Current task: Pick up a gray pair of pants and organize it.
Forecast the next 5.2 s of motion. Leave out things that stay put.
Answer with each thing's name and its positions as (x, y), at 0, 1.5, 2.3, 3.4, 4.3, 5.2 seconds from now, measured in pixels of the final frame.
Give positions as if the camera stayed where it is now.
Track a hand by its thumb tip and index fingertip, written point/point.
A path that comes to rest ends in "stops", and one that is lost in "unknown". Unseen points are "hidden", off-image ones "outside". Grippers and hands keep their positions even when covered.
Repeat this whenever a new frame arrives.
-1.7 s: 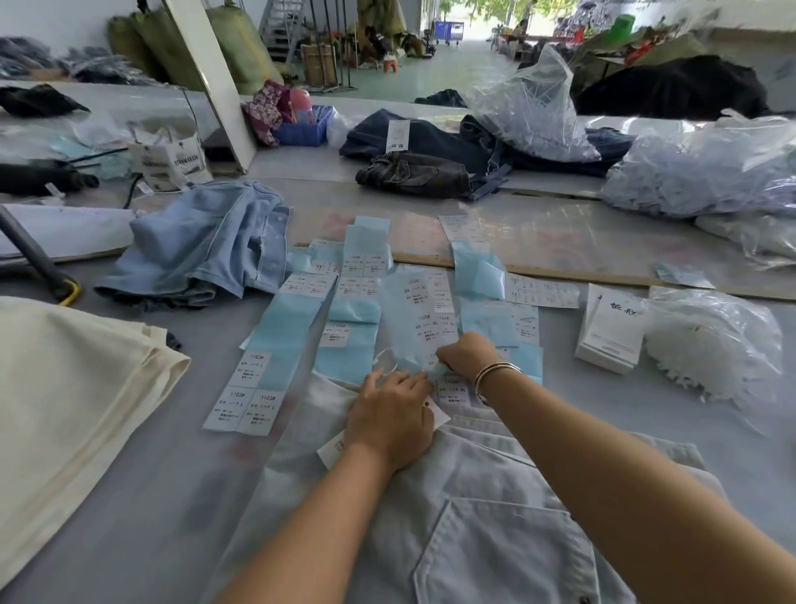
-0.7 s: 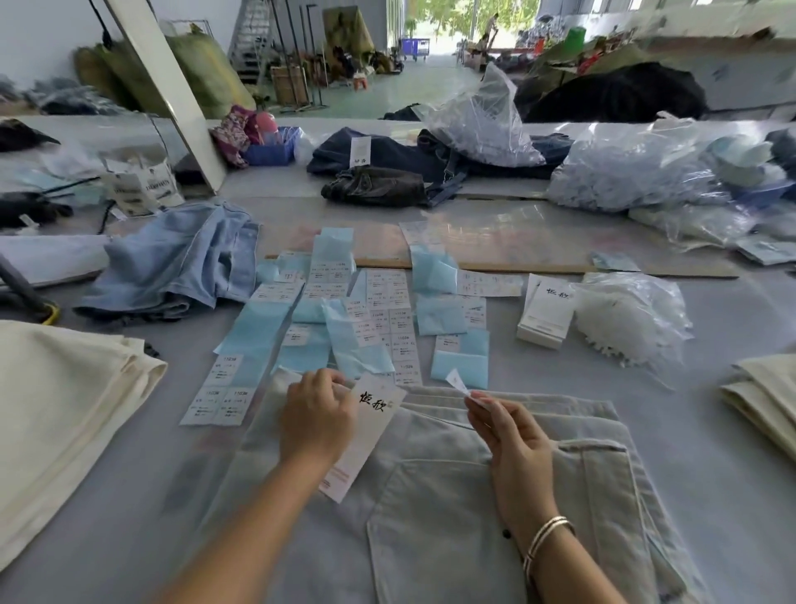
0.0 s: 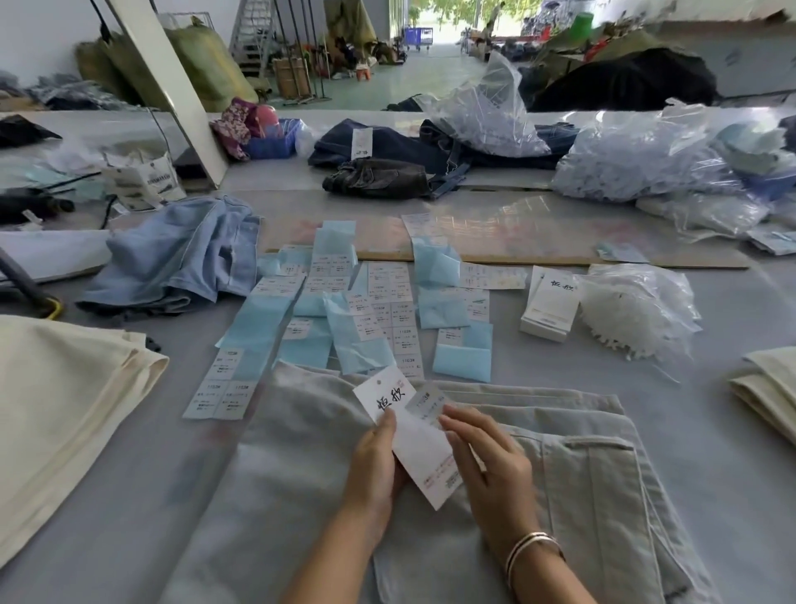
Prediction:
white hang tag: (413, 436) (484, 431) (491, 429) (491, 429) (493, 428) (496, 424)
clear bag of white tag strings: (638, 311) (638, 311) (631, 308) (626, 315) (623, 313) (620, 296)
left hand: (393, 407)/(421, 410) (497, 417)/(458, 355) (487, 413)/(476, 394) (483, 419)/(477, 401) (484, 414)/(478, 406) (488, 419)/(483, 413)
right hand: (451, 424)/(439, 416) (632, 359)/(628, 356) (672, 284)/(673, 281) (616, 307)/(641, 317) (630, 289)/(633, 307) (652, 245)/(646, 260)

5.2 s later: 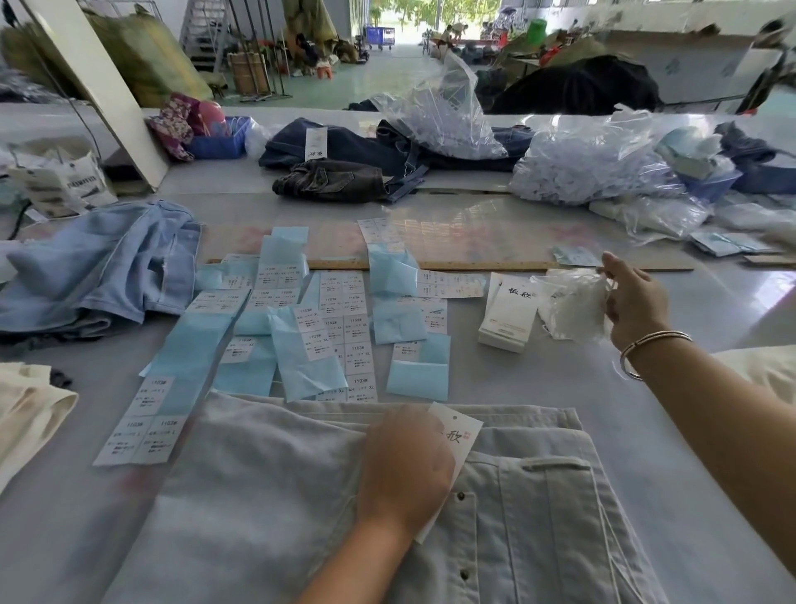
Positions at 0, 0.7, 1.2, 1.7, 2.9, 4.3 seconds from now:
white hang tag: (453, 451) (444, 464) (404, 497) (391, 465) (408, 511) (432, 548)
clear bag of white tag strings: (576, 305) (591, 334) stops
white tag string: hidden (534, 302) (498, 478) (429, 455) (429, 453) (499, 467)
left hand: (444, 446)/(439, 438) (427, 455)/(435, 414) (399, 517)/(424, 468) (377, 449)/(391, 442) (408, 472)/(431, 454) (499, 452)/(499, 460)
right hand: (604, 253)/(599, 268) (540, 306)/(522, 308) (504, 465)/(482, 455) (441, 453)/(445, 463) (429, 464)/(418, 455) (499, 471)/(487, 460)

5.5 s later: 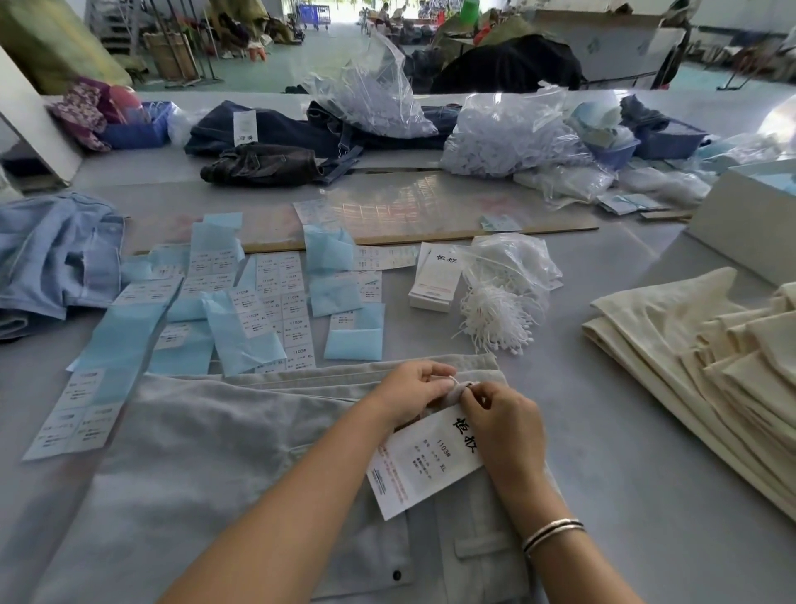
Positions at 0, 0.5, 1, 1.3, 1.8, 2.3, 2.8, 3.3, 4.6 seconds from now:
white hang tag: (425, 461) (441, 457) (432, 443) (436, 447) (432, 446) (440, 453) (443, 459) stops
small white size sticker: (433, 455) (441, 454) (443, 445) (445, 438) (442, 441) (450, 450) stops
white tag string: (459, 385) (456, 380) (487, 374) (483, 371) (492, 377) (487, 377) (485, 382) (486, 385) (463, 391)
left hand: (454, 380)/(460, 372) (426, 351)/(437, 356) (481, 363)/(485, 373) (468, 361)/(471, 371) (488, 372)/(486, 379) (485, 375)/(480, 385) (484, 376)/(475, 374) (486, 380)/(478, 375) (347, 374)/(327, 356)
right hand: (467, 388)/(465, 403) (511, 401)/(498, 389) (503, 354)/(489, 328) (506, 352)/(489, 338) (489, 362)/(475, 331) (482, 368)/(470, 327) (477, 373)/(480, 310) (479, 371)/(487, 313) (527, 381)/(525, 340)

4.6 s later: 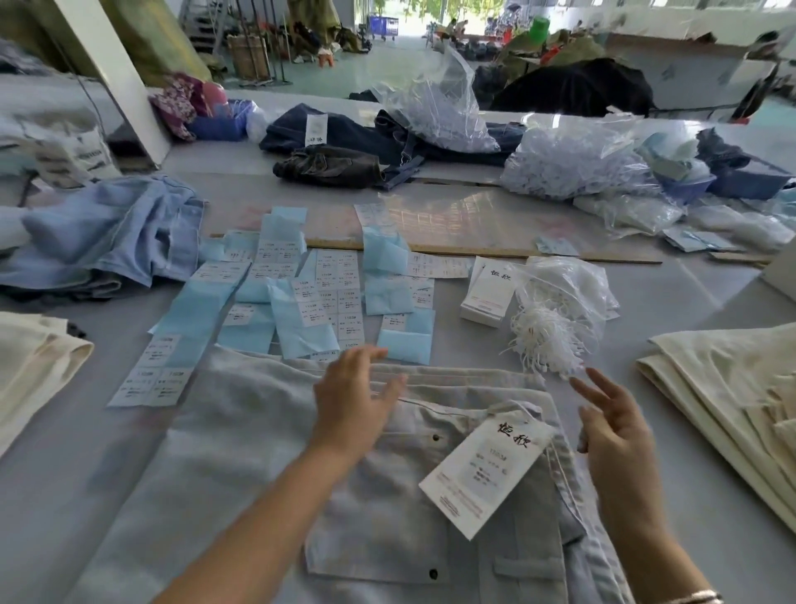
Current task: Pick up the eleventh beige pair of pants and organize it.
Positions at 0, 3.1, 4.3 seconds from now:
beige pants: (31, 367) (352, 434) (265, 484)
left hand: (402, 373)/(384, 353) (130, 350)/(114, 334) (353, 416)/(371, 408)
right hand: (581, 407)/(584, 366) (431, 369)/(437, 346) (353, 416)/(350, 387)

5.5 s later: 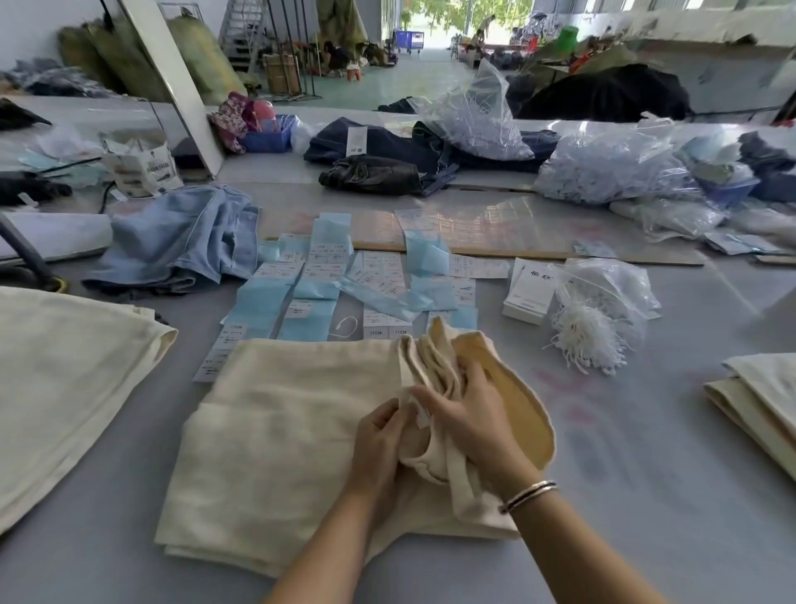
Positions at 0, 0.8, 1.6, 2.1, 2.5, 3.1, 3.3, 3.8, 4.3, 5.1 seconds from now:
beige pants: (348, 448) (350, 447) (402, 449) stops
white hang tag: (531, 289) (531, 289) (531, 289) (531, 289) (528, 283) (528, 283) (523, 264) (315, 343) (315, 362) (316, 367)
left hand: (413, 405)/(429, 404) (419, 409)/(435, 405) (427, 408)/(428, 382) (431, 432)/(427, 416) (432, 432)/(428, 417) (433, 428)/(429, 415) (417, 397)/(428, 395) (308, 324)/(317, 332) (306, 344)/(306, 339) (303, 352)/(306, 333)
right hand: (414, 383)/(440, 367) (440, 380)/(438, 375) (620, 428)/(612, 419) (527, 307)/(525, 299) (527, 300)/(530, 307) (525, 299)/(535, 307) (526, 263)/(531, 270) (356, 356)/(360, 356) (312, 315)/(310, 314) (304, 305)/(310, 309)

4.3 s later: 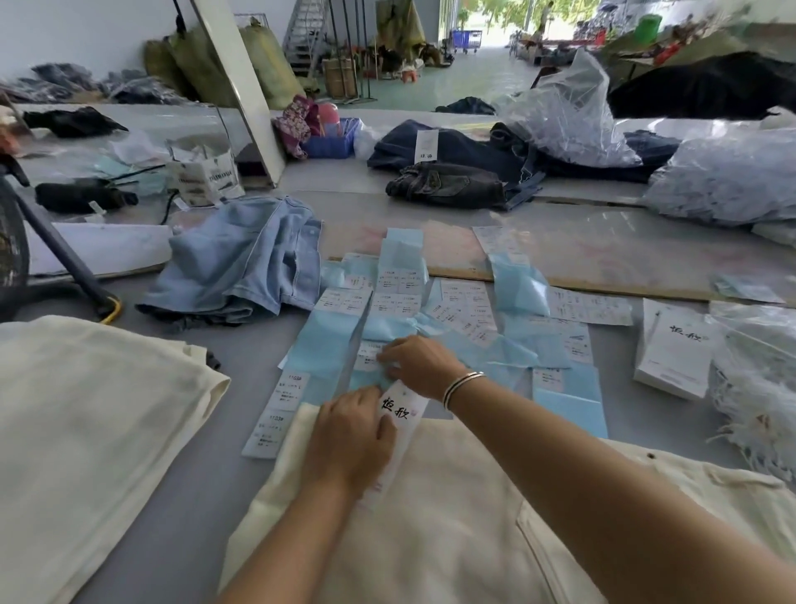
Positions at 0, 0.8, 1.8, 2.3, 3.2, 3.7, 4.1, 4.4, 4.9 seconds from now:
white hang tag: (393, 436) (390, 438) (391, 439) (519, 509) (554, 578) (524, 550) (625, 560) (615, 520) (615, 520)
small white size sticker: (369, 356) (368, 357) (410, 285) (660, 441) (526, 535) (501, 517) (514, 515) (525, 513) (541, 510)
clear bag of white tag strings: (759, 386) (759, 386) (759, 386) (759, 386) (759, 386) (759, 386) (759, 386) (759, 386) (779, 377)
left hand: (384, 414)/(379, 397) (378, 418)/(378, 388) (376, 414)/(375, 378) (484, 459)/(504, 455) (535, 501)/(534, 491) (519, 475)/(503, 463) (605, 507)/(584, 435) (721, 443)/(716, 434) (733, 418)/(719, 413)
right hand: (386, 364)/(382, 360) (377, 352)/(382, 354) (432, 270)/(434, 275) (692, 483)/(670, 467) (557, 593)/(534, 564) outside (784, 438)/(770, 419) (747, 445)/(732, 410) (757, 432)/(733, 404)

